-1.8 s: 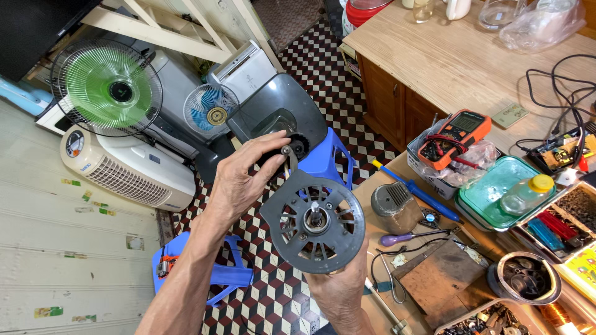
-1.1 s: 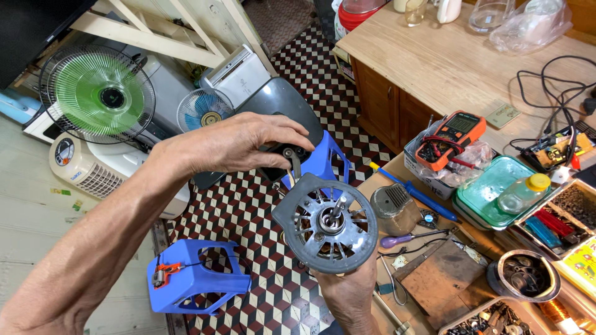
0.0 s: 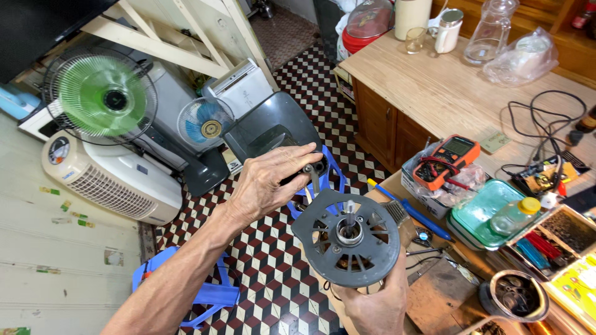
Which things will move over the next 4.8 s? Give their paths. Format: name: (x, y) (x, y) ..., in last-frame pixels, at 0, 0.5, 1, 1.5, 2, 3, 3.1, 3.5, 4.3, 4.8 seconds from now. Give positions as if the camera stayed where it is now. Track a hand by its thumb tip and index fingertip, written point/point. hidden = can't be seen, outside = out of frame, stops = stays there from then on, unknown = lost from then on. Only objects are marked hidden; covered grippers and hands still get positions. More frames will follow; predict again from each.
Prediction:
fan motor with round grey plate: (347, 238) (365, 253) (417, 331) outside outside outside outside outside outside outside
dark green fan stand with base: (275, 138) (280, 140) (291, 146) (301, 143) (304, 137) (317, 149) (317, 149) (315, 149) (313, 144) (314, 144)
left hand: (305, 179)/(316, 154) (330, 191)/(343, 169) (391, 269)/(400, 258) (401, 293)/(408, 282) (398, 299)/(404, 289) (403, 302)/(406, 291) (404, 303)/(408, 291) (405, 303)/(407, 290) (407, 297)/(409, 286) (404, 302)/(409, 290)
right hand: (331, 275)/(374, 235) (341, 288)/(383, 257) outside/(424, 332) outside outside outside outside outside outside outside

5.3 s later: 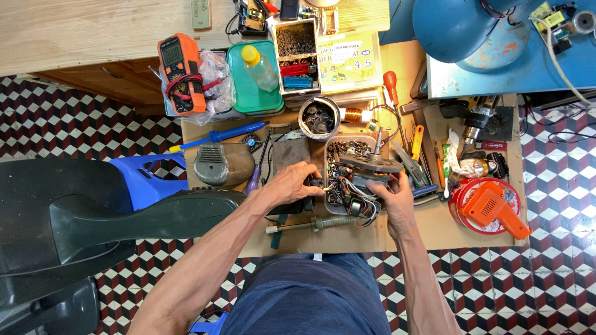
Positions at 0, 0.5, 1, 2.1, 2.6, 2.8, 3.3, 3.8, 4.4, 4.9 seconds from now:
fan motor with round grey plate: (369, 178) (370, 185) (368, 202) (370, 207) (369, 206) (368, 206) (367, 208) (363, 206) (341, 178) (340, 177)
left hand: (322, 196)/(317, 178) (324, 198)/(319, 179) (328, 191)/(321, 186) (333, 183)/(334, 180) (323, 167)/(324, 174) (325, 169)/(324, 176) (330, 169)/(335, 176) (324, 163)/(333, 176) (306, 169)/(314, 181) (318, 201)/(322, 180)
right hand: (371, 185)/(384, 166) (375, 193)/(384, 175) (373, 212)/(385, 192) (372, 218)/(385, 196) (372, 217)/(384, 196) (369, 216)/(382, 195) (371, 217)/(382, 197) (369, 217)/(377, 195) (350, 187)/(352, 160) (349, 187)/(353, 163)

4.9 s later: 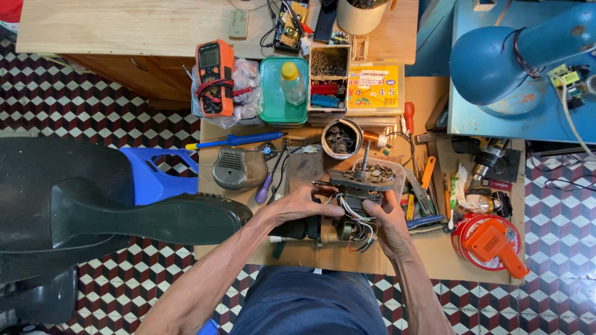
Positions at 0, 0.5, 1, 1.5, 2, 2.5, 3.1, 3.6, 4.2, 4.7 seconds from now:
clear plastic tub of screws and washers: (385, 176) (385, 176) (385, 176) (385, 176) (389, 185) (407, 201) (462, 189) stops
round tin of dark parts: (341, 139) (341, 139) (341, 139) (341, 139) (341, 139) (341, 139) (341, 139) (360, 157) hidden hidden
left hand: (337, 216)/(338, 195) (344, 206)/(346, 198) (348, 200)/(343, 196) (351, 204)/(347, 193) (359, 205)/(354, 197) (356, 204)/(346, 197) (349, 208)/(338, 206) (346, 210)/(340, 206) (354, 213)/(346, 206) (351, 213)/(348, 200)
right hand: (368, 205)/(371, 183) (356, 204)/(364, 180) (365, 199)/(372, 186) (371, 199)/(371, 187) (390, 209)/(396, 206) (435, 220)/(433, 218) (397, 169)/(403, 161) (374, 165)/(372, 161) (380, 216)/(376, 204) (366, 213)/(363, 200)

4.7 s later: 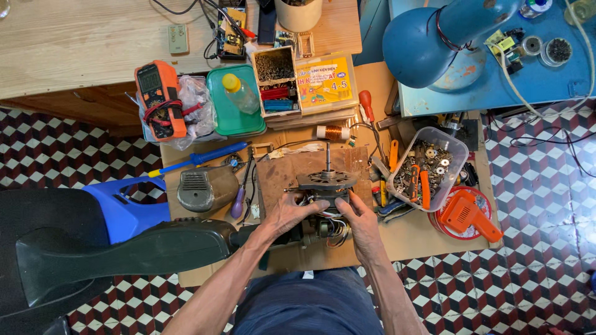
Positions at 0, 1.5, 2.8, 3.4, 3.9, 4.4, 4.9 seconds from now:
fan motor with round grey plate: (328, 195) (333, 182) stops
dark green fan stand with base: (79, 262) (61, 280) (91, 267) (93, 259) (91, 256) (99, 255) (90, 256)
small black pivot piece with metal link: hidden hidden hidden (298, 226) (304, 228) (312, 223) (328, 226)
left hand: (324, 207)/(321, 194) (313, 241)/(306, 225) (303, 265)/(287, 209) (304, 256)/(290, 208) (304, 249)/(291, 205) (305, 247)/(289, 202) (301, 248)/(284, 204)
right hand: (340, 203)/(336, 191) (302, 252)/(299, 239) (296, 231)/(301, 212) (296, 227)/(295, 222) (309, 221)/(305, 215) (323, 221)/(311, 218) (337, 217)/(321, 215)

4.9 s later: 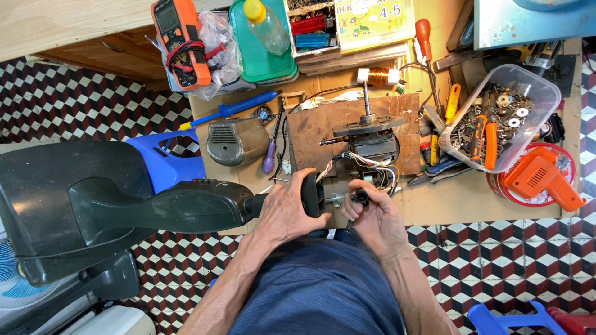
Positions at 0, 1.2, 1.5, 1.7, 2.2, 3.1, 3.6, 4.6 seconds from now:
dark green fan stand with base: (117, 212) (106, 220) (108, 221) (120, 218) (138, 216) (122, 217) (144, 199) (163, 179)
small black pivot piece with metal link: (359, 197) (385, 192) (380, 191) (352, 208) (341, 211) (329, 193) (332, 192) (333, 188)
left hand: (327, 219)/(311, 170) (328, 217)/(310, 171) (328, 217)/(310, 173) (324, 220)/(309, 172) (329, 220)/(311, 173) (327, 219)/(313, 170) (316, 199)/(301, 149) (317, 196)/(302, 144)
right hand: (371, 188)/(353, 185) (392, 185)/(380, 180) (391, 185)/(380, 178) (358, 201)/(344, 191) (351, 205)/(338, 192) (340, 183)/(325, 176) (342, 180)/(325, 175) (342, 177)/(326, 171)

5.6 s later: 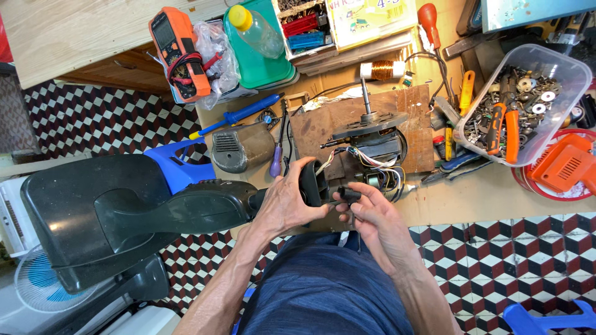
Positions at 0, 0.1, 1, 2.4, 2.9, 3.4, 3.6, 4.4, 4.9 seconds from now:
dark green fan stand with base: (138, 220) (135, 221) (147, 220) (154, 219) (163, 218) (163, 217) (158, 219) (124, 229) (106, 243)
small black pivot piece with metal link: (348, 195) (347, 198) (343, 197) (351, 186) (344, 186) (345, 190) (344, 190) (399, 203) hidden
left hand: (325, 210)/(311, 158) (327, 210)/(311, 158) (328, 214)/(314, 162) (330, 195)/(307, 143) (330, 182)/(302, 132) (332, 186)/(305, 135) (334, 195)/(312, 145) (340, 206)/(317, 162) (339, 209)/(317, 166)
right hand: (355, 207)/(348, 185) (353, 208)/(351, 189) (351, 203)/(347, 188) (356, 196)/(359, 182) (350, 198)/(352, 184) (344, 206)/(352, 191) (342, 208)/(352, 192) (412, 207)/(411, 197) (357, 224)/(355, 207)

